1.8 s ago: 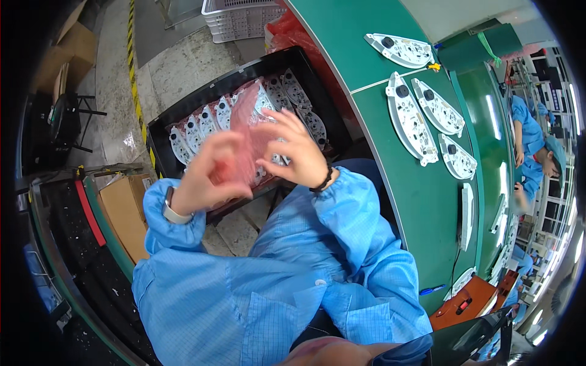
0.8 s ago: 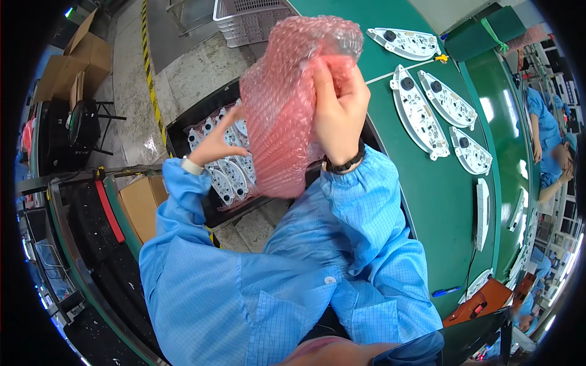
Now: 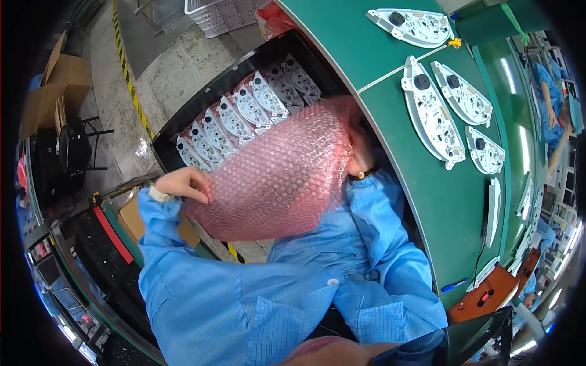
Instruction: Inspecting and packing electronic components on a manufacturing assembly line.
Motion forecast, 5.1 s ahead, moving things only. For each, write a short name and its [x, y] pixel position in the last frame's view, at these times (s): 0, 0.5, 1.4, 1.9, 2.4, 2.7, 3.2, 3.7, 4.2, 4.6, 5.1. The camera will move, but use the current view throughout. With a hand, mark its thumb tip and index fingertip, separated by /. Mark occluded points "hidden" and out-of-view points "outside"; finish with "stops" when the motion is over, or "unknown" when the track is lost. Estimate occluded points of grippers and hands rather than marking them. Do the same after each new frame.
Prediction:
pink bubble wrap sheet: [273, 176] [270, 94] [297, 112] [288, 107] [284, 119] stops
pink bubble wrap sheet: hidden hidden hidden hidden hidden hidden [281, 50] [274, 119] [266, 167] [125, 167] [201, 163]
left hand: [205, 202]/[204, 199] [261, 17]/[260, 2] [273, 93]/[260, 75] [291, 103]/[277, 79] [299, 111]/[281, 93] [299, 111]/[282, 92] [287, 103]/[272, 89] [244, 94]/[254, 91] [233, 142]/[254, 128] [108, 167]/[110, 162] [171, 170]/[158, 164]
right hand: [348, 122]/[337, 116] [319, 144]/[321, 139] [302, 159]/[318, 138] [309, 144]/[319, 133] [336, 72]/[332, 65] [337, 51]/[333, 44] [312, 100]/[315, 86] [312, 186]/[323, 190] [303, 164]/[293, 149] [248, 173]/[253, 165] [257, 182]/[260, 175]

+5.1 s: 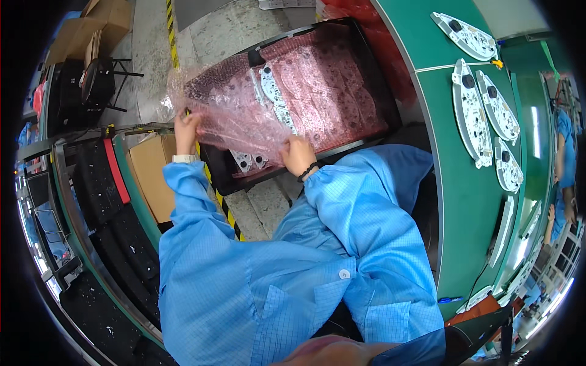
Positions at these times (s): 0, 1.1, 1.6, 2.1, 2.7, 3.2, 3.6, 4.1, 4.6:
pink bubble wrap sheet: [233, 114] [245, 115] [250, 112] [246, 114] [491, 247] hidden hidden hidden hidden
white curved display module: [502, 229] [502, 229] [502, 229] [502, 229] [502, 229] [502, 229] [502, 229] [501, 237] [492, 237]
black test cable with white connector: [478, 278] [478, 278] [478, 278] [478, 278] [478, 278] [478, 276] [483, 252] [491, 252] [492, 261]
left hand: [198, 117]/[185, 108] [223, 159]/[202, 144] [262, 169]/[250, 162] [263, 166]/[257, 171] [477, 270]/[531, 164] unknown
right hand: [283, 148]/[287, 143] [303, 141]/[303, 137] [299, 152]/[303, 148] [280, 159]/[291, 161] [418, 257]/[417, 251] [476, 288]/[483, 288] [481, 254]/[489, 249] [490, 259]/[491, 257] [489, 261]/[493, 260]

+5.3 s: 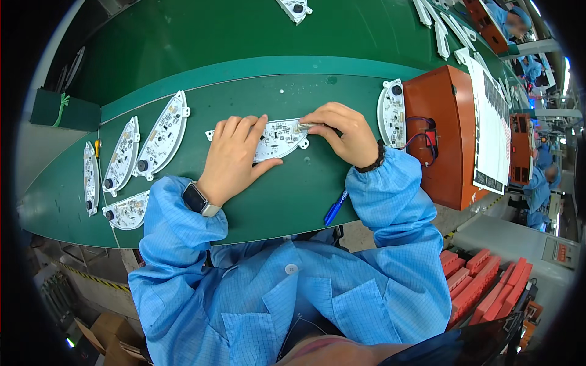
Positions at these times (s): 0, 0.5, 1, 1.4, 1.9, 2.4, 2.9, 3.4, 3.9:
white curved display module: [264, 139] [264, 140] [261, 139] [257, 131] [258, 125] [266, 142] [269, 148] [269, 151] [271, 153]
black test cable with white connector: [311, 126] [313, 128] [302, 124] [374, 128] stops
blue marker pen: [335, 209] [335, 209] [335, 209] [335, 209] [342, 201] [329, 130] [336, 132] [336, 133] [340, 135]
left hand: [274, 161]/[266, 117] [275, 160]/[266, 117] [261, 162]/[258, 118] [237, 122]/[241, 118] [228, 109]/[245, 116] [245, 124]/[257, 130] [249, 128]/[260, 132] [248, 132]/[258, 134] [251, 136]/[260, 136]
right hand: [315, 127]/[306, 118] [310, 131]/[306, 124] [303, 129]/[306, 124] [339, 171]/[326, 152] [348, 192]/[345, 194] [299, 161]/[300, 115] [299, 160]/[307, 123] [299, 161]/[305, 124] [303, 170]/[311, 127]

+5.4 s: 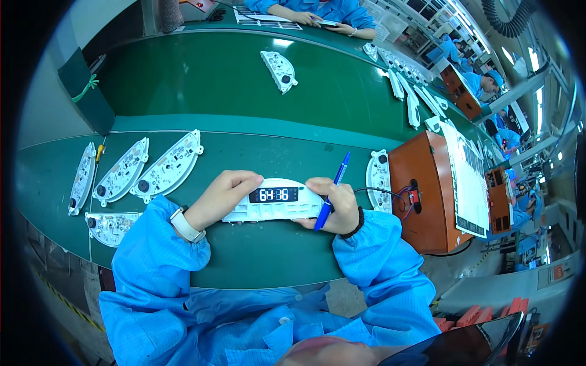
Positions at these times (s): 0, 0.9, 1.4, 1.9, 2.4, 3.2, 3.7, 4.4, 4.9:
white curved display module: [275, 200] [276, 203] [288, 178] [271, 181] [272, 181] [272, 181] [278, 179] stops
blue marker pen: [332, 191] [331, 192] [283, 256] [281, 250] [276, 258] [336, 215] [356, 141] [359, 144] [348, 146]
left hand: [261, 182]/[264, 188] [263, 183]/[266, 187] [280, 193]/[286, 167] [287, 211]/[300, 182] [285, 211]/[313, 203] [288, 226]/[290, 216] [265, 182]/[263, 163] [269, 188]/[252, 152] [271, 196]/[256, 159]
right hand: [298, 217]/[312, 187] [303, 226]/[315, 190] [260, 268]/[254, 254] [263, 265]/[259, 247] [257, 276]/[244, 254] [286, 246]/[318, 179] [332, 147]/[341, 119] [330, 146]/[351, 117] [322, 154]/[338, 130]

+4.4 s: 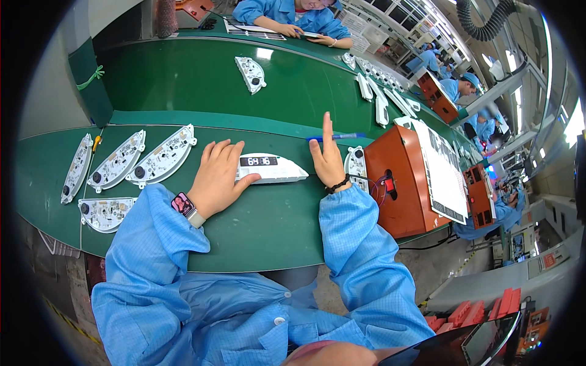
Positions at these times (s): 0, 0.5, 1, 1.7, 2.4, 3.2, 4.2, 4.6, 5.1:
white curved display module: [262, 168] [262, 170] [264, 182] [265, 189] [249, 191] [247, 190] [245, 190] [253, 194] [253, 194]
black test cable with white connector: [359, 177] [359, 177] [359, 177] [349, 185] hidden hidden [328, 184] [344, 189] [315, 166]
blue marker pen: [335, 137] [326, 140] [317, 148] [299, 162] [276, 162] [274, 161] [285, 167] [301, 169] [341, 156]
left hand: [255, 176]/[240, 144] [257, 184]/[244, 151] [255, 197]/[258, 155] [258, 202]/[261, 185] [247, 207]/[254, 174] [243, 202]/[251, 172] [243, 209]/[249, 164] [255, 214]/[260, 172] [255, 212]/[261, 174]
right hand: [310, 141]/[328, 115] [302, 149]/[317, 126] [299, 150]/[302, 149] [278, 181]/[285, 170] [264, 194]/[272, 177] [262, 190]/[271, 178] [270, 181]/[272, 175] [283, 189]/[286, 179] [314, 162]/[317, 158]

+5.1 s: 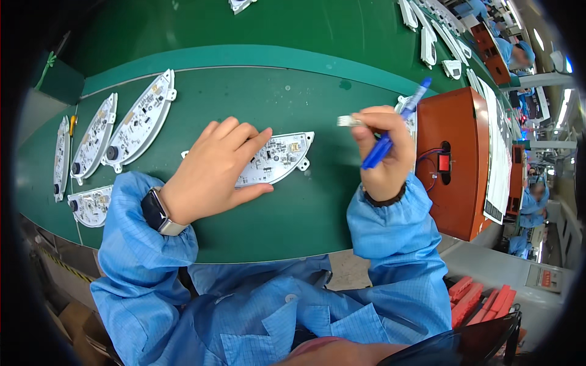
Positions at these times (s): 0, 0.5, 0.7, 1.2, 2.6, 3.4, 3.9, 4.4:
white curved display module: [261, 159] [262, 161] [262, 160] [255, 159] [270, 161] [270, 162] [275, 158] [275, 157]
black test cable with white connector: [353, 121] [386, 157] [384, 156] [390, 158] [397, 150] stops
blue marker pen: [396, 124] [340, 127] [335, 126] [335, 126] [356, 141] [358, 142] [368, 136] [335, 121]
left hand: [262, 188]/[270, 134] [265, 188]/[268, 134] [264, 187]/[267, 133] [237, 191]/[255, 127] [238, 128]/[257, 142] [236, 129]/[256, 140] [268, 173]/[270, 141] [268, 171]/[272, 141]
right hand: [352, 126]/[358, 120] [309, 153]/[311, 141] [307, 153]/[309, 140] [306, 147]/[313, 135] [302, 192]/[319, 127] [304, 194]/[319, 128] [303, 167]/[326, 141] [303, 153]/[316, 138]

